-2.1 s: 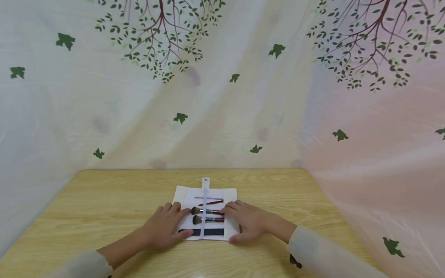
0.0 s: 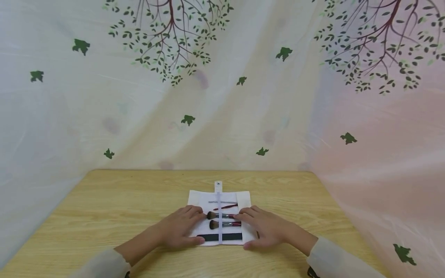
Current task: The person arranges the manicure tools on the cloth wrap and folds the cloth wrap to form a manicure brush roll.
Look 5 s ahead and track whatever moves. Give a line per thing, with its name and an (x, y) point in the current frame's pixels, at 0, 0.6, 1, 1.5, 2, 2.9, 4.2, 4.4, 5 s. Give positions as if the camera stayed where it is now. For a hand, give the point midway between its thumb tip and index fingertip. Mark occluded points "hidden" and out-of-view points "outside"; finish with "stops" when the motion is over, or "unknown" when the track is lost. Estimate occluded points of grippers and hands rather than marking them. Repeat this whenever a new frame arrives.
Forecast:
white cloth brush wrap: (220, 218) (220, 219) (220, 219) (220, 217) (220, 210) stops
left hand: (207, 226) (201, 234) (196, 237) (191, 231) (194, 219) (193, 208) (197, 207) (200, 209) (206, 216)
right hand: (238, 229) (241, 233) (243, 233) (249, 228) (247, 223) (246, 207) (245, 205) (242, 207) (240, 218)

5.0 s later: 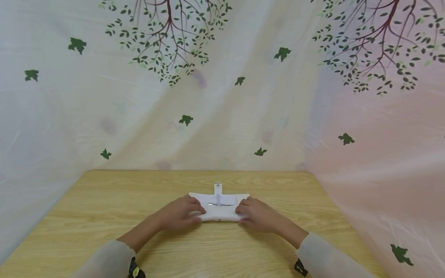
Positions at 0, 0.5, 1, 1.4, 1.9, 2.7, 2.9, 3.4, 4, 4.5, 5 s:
left hand: (204, 216) (205, 220) (204, 219) (203, 214) (201, 203) (199, 202) (199, 202) (200, 202) (210, 205) (215, 209) (213, 207)
right hand: (238, 218) (240, 220) (243, 218) (242, 215) (239, 204) (240, 203) (240, 201) (240, 201) (241, 201) (233, 197) (221, 189)

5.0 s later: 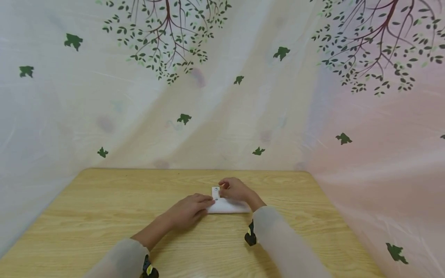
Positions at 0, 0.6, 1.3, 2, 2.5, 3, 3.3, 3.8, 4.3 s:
right hand: (219, 189) (217, 189) (218, 194) (217, 197) stops

